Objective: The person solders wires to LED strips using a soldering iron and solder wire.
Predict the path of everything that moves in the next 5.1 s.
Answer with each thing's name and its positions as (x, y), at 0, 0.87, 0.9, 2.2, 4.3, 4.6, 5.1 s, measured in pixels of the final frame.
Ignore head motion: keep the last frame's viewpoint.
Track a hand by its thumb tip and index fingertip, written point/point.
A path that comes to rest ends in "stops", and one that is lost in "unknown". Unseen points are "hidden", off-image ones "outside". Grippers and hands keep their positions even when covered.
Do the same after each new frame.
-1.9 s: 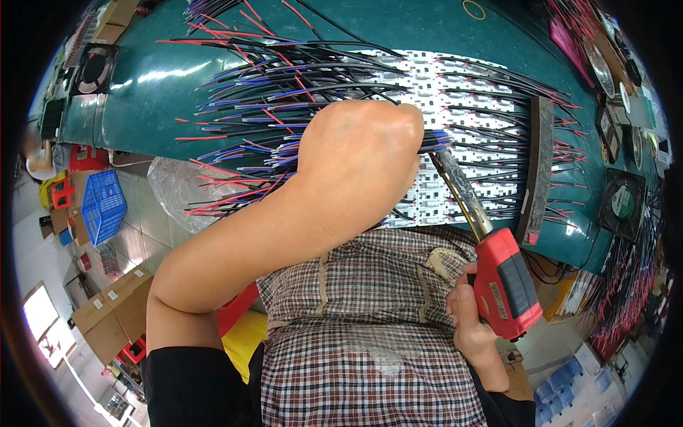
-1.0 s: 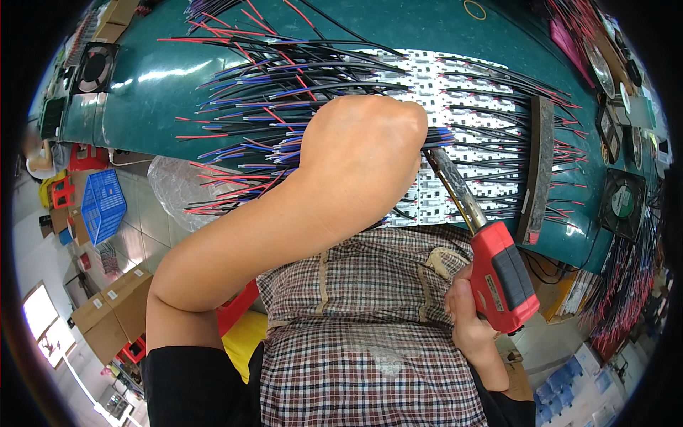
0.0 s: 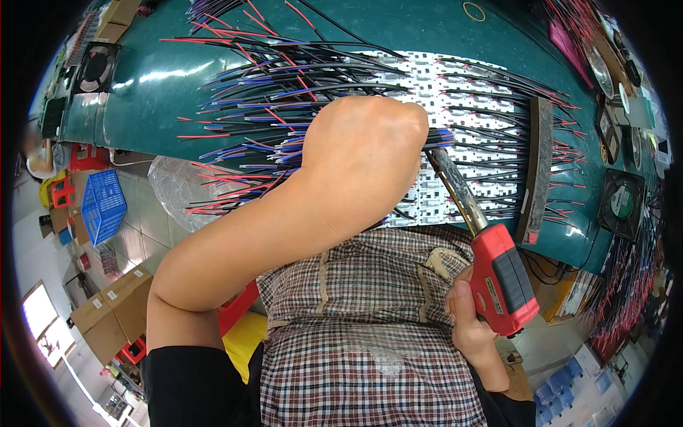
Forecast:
red soldering gun: (493, 252) (493, 254) (493, 254) (509, 263) (501, 259) (495, 257) (487, 252)
bundle of black wires with blue tips: (432, 136) (429, 130) (428, 129) (426, 121) (436, 131) stops
right hand: (447, 289)/(451, 275) (454, 286)/(458, 276) (453, 285)/(457, 277) (464, 290)/(467, 287) (453, 291)/(457, 274) (449, 289)/(455, 272) (443, 284)/(449, 275)

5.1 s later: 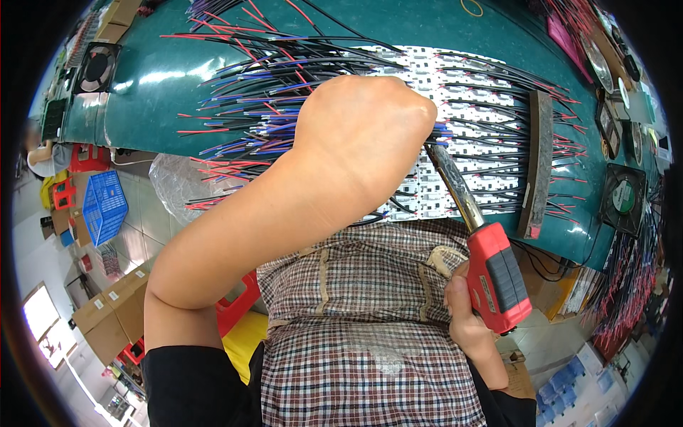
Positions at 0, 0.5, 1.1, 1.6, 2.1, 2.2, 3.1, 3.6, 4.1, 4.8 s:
red soldering gun: (489, 250) (487, 247) (500, 258) (506, 259) (510, 261) (510, 261) (490, 262) (485, 259) (496, 265) (488, 264)
bundle of black wires with blue tips: (439, 130) (439, 132) (436, 129) (433, 128) (425, 121) (425, 128) (420, 145) (427, 151) (428, 147) (429, 143)
left hand: (399, 142)/(396, 124) (402, 142)/(392, 128) (402, 140)/(390, 127) (401, 139)/(388, 126) (410, 131)/(403, 110) (406, 137)/(400, 116) (399, 158)/(394, 137) (401, 163)/(394, 145) (402, 159)/(392, 145) (401, 154)/(392, 142)
right hand: (444, 283)/(450, 274) (443, 281)/(449, 266) (451, 290)/(458, 274) (465, 285)/(469, 273) (469, 286)/(473, 277) (470, 287)/(473, 277) (446, 293)/(452, 284) stops

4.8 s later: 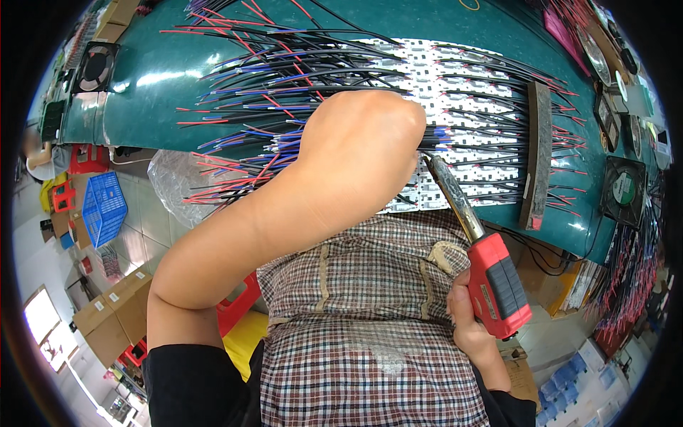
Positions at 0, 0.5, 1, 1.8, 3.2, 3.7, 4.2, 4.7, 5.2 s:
red soldering gun: (489, 259) (503, 264) (516, 267) (492, 267) (489, 268) (494, 272) (518, 272) (532, 262) (531, 268)
bundle of black wires with blue tips: (428, 138) (428, 138) (417, 111) (421, 163) (424, 150) (432, 151) (424, 137) (126, 236) (388, 80)
left hand: (400, 149)/(390, 137) (399, 149)/(389, 137) (421, 118)/(412, 94) (396, 169)/(393, 156) (402, 159)/(395, 144) (404, 158)/(394, 149) (412, 143)/(397, 128) unknown
right hand: (448, 291)/(454, 279) (464, 291)/(466, 283) (470, 293)/(474, 294) (448, 302)/(454, 291) (449, 302)/(454, 289) (450, 305)/(454, 294) (475, 296)/(474, 299) (491, 288)/(487, 285) (492, 290)/(491, 291)

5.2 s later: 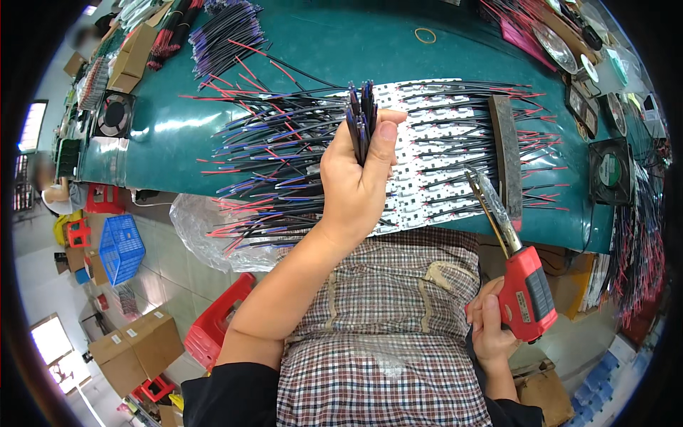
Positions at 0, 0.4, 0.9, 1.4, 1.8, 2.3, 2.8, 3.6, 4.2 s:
red soldering gun: (522, 270) (520, 270) (496, 293) (484, 286) (482, 282) (476, 284) (486, 287) (491, 289) (503, 291)
bundle of black wires with blue tips: (362, 128) (364, 90) (386, 210) (404, 199) (410, 195) (413, 195) (415, 195) (420, 198) (407, 182)
left hand: (390, 121)/(399, 122) (390, 92)/(382, 88) (387, 217)/(374, 211) (389, 209)/(378, 205) (391, 208)/(378, 206) (392, 207)/(378, 205) (392, 209)/(380, 204) (391, 211)/(385, 201) (398, 192)/(385, 184)
right hand: (486, 296)/(486, 297) (482, 297)/(483, 301) (465, 319)/(469, 322) (448, 322)/(452, 307) (447, 318)/(451, 305) (443, 317)/(447, 307) (447, 324)/(452, 307) (450, 323)/(452, 310) (468, 319)/(470, 315)

